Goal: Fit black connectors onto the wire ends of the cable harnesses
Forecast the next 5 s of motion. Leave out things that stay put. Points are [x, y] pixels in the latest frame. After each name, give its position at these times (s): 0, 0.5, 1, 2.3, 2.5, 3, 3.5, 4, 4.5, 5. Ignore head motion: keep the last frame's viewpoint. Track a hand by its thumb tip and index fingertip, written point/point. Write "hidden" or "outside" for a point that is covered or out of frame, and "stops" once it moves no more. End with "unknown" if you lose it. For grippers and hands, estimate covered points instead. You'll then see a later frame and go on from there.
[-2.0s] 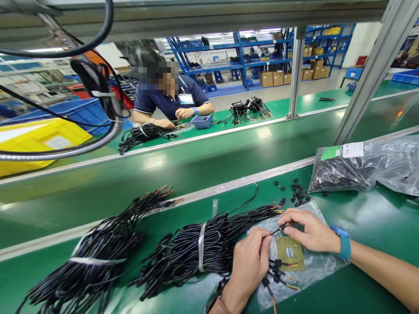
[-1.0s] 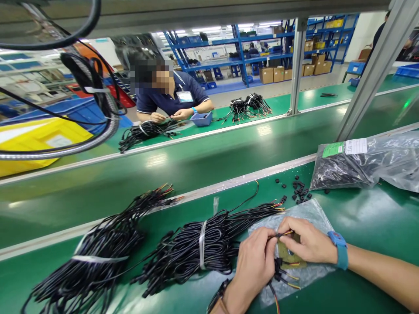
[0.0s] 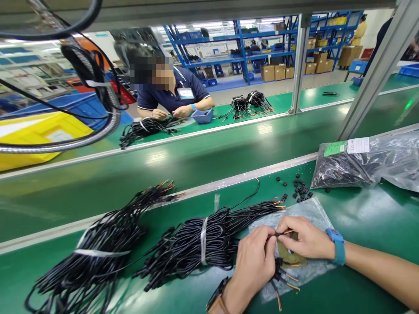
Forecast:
left hand: [272, 237]/[275, 242] [270, 238]/[271, 249] [270, 238]/[271, 245] [271, 240]/[272, 248] [270, 238]/[272, 246] [271, 236]/[272, 246] [269, 235]/[270, 244] [270, 238]/[271, 247] [263, 227]/[263, 228] [253, 228]/[257, 223]
right hand: [281, 238]/[279, 239] [279, 242]/[279, 243] [280, 239]/[278, 240] [295, 196]/[295, 191] [289, 221]/[284, 212] [280, 240]/[278, 240] [289, 216]/[286, 210] [298, 194]/[297, 189] [300, 193]/[299, 194] [299, 194]/[296, 193]

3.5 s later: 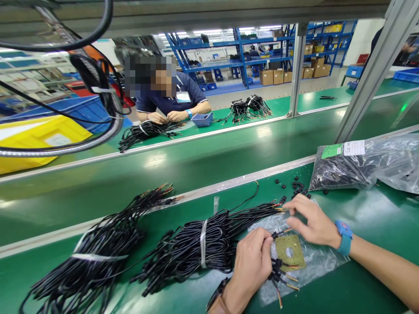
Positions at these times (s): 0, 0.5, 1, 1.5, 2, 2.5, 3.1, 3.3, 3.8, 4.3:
black cable with colored wire ends: hidden hidden hidden hidden [271, 224] [277, 240] stops
small black connector: hidden hidden hidden hidden hidden hidden [293, 198] [292, 203] [292, 221] [289, 234]
left hand: [268, 237]/[270, 246] [269, 239]/[271, 249] [262, 230]/[263, 230] [253, 231]/[257, 225] [267, 236]/[269, 228] [274, 245]/[278, 245] [272, 243]/[274, 248] [271, 245]/[273, 251] [269, 246]/[269, 255] [271, 243]/[266, 257]
right hand: [288, 218]/[285, 211] [297, 196]/[296, 191] [299, 195]/[298, 196] [299, 196]/[295, 195] [298, 195]/[299, 199] [300, 195]/[298, 195] [294, 202]/[295, 203] [292, 206]/[293, 206] [291, 225]/[292, 225] [293, 241]/[290, 240]

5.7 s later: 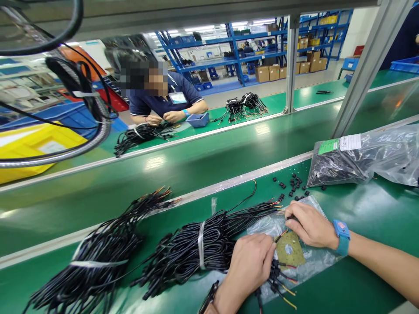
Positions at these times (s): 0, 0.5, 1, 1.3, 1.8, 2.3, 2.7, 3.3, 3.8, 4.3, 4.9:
black cable with colored wire ends: [276, 241] [272, 231] [270, 229] [271, 229] [273, 236] [274, 236] [274, 236] [274, 239] [272, 234] [272, 239] [271, 236]
small black connector: [288, 218] [287, 207] [285, 213] [284, 215] [280, 233] [278, 236] [277, 234] [276, 239] [276, 233] [276, 239] [276, 234]
left hand: [273, 245]/[269, 256] [267, 236]/[268, 246] [265, 236]/[266, 245] [266, 237]/[267, 245] [271, 240]/[273, 246] [271, 239]/[274, 246] [271, 240]/[274, 247] [272, 241]/[275, 250] [271, 239]/[274, 241] [270, 239]/[272, 249] [270, 240]/[272, 243]
right hand: [287, 222]/[290, 223] [287, 209]/[288, 212] [286, 213]/[283, 214] [285, 215]/[282, 217] [284, 235]/[281, 237] [282, 237]/[280, 241] [282, 235]/[280, 237] [281, 241]/[279, 245] [280, 237]/[279, 236] [280, 242]/[281, 245] [281, 239]/[278, 238]

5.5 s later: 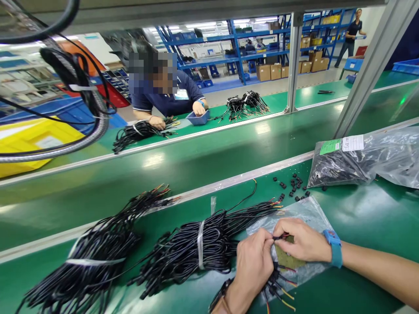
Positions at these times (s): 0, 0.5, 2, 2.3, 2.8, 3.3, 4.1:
black cable with colored wire ends: hidden hidden hidden hidden [266, 224] [274, 237] [275, 241]
small black connector: hidden hidden hidden hidden hidden [287, 207] [286, 225]
left hand: [268, 238]/[270, 248] [269, 238]/[273, 241] [260, 229]/[261, 228] [261, 229]/[260, 221] [261, 229]/[264, 227] [269, 240]/[271, 245] [268, 243]/[268, 253]
right hand: [279, 241]/[279, 243] [278, 238]/[276, 237] [293, 199]/[294, 202] [295, 199]/[290, 198] [291, 203]/[289, 204] [289, 208]/[290, 209] [287, 229]/[286, 227]

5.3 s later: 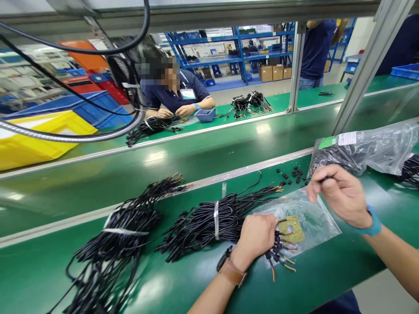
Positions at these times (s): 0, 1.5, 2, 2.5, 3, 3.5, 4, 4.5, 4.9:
black cable with colored wire ends: [278, 222] [280, 219] [281, 219] [281, 220] [279, 221] [279, 220] [271, 210] stops
small black connector: [323, 180] hidden hidden hidden [292, 185] [289, 193] [285, 193] stops
left hand: [274, 221]/[270, 229] [276, 219]/[271, 226] [277, 219]/[271, 226] [277, 220]/[272, 226] [273, 223]/[272, 228] [273, 219]/[270, 227] [268, 215]/[270, 216] stops

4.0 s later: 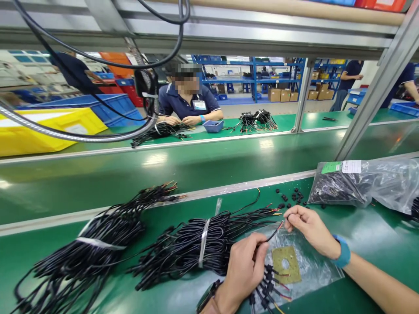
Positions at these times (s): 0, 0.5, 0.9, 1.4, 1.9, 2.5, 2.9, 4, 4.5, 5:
small black connector: [285, 219] [286, 219] [285, 222] [286, 221] [287, 223] [286, 225] [285, 234] [279, 241] [276, 242] [276, 244]
left hand: [265, 244]/[267, 246] [264, 245]/[267, 248] [266, 245]/[267, 249] [268, 245]/[270, 249] [267, 246]/[270, 249] [267, 246]/[270, 249] [268, 246]/[271, 248] [269, 246]/[270, 255] [270, 246]/[269, 259] [270, 247]/[268, 261]
right hand: [288, 216]/[284, 217] [287, 217]/[281, 218] [284, 228]/[278, 223] [284, 228]/[278, 221] [285, 229]/[278, 223] [284, 231]/[277, 226] [283, 240]/[275, 237] [278, 244]/[279, 244] [277, 244]/[278, 245] [276, 247]/[275, 249]

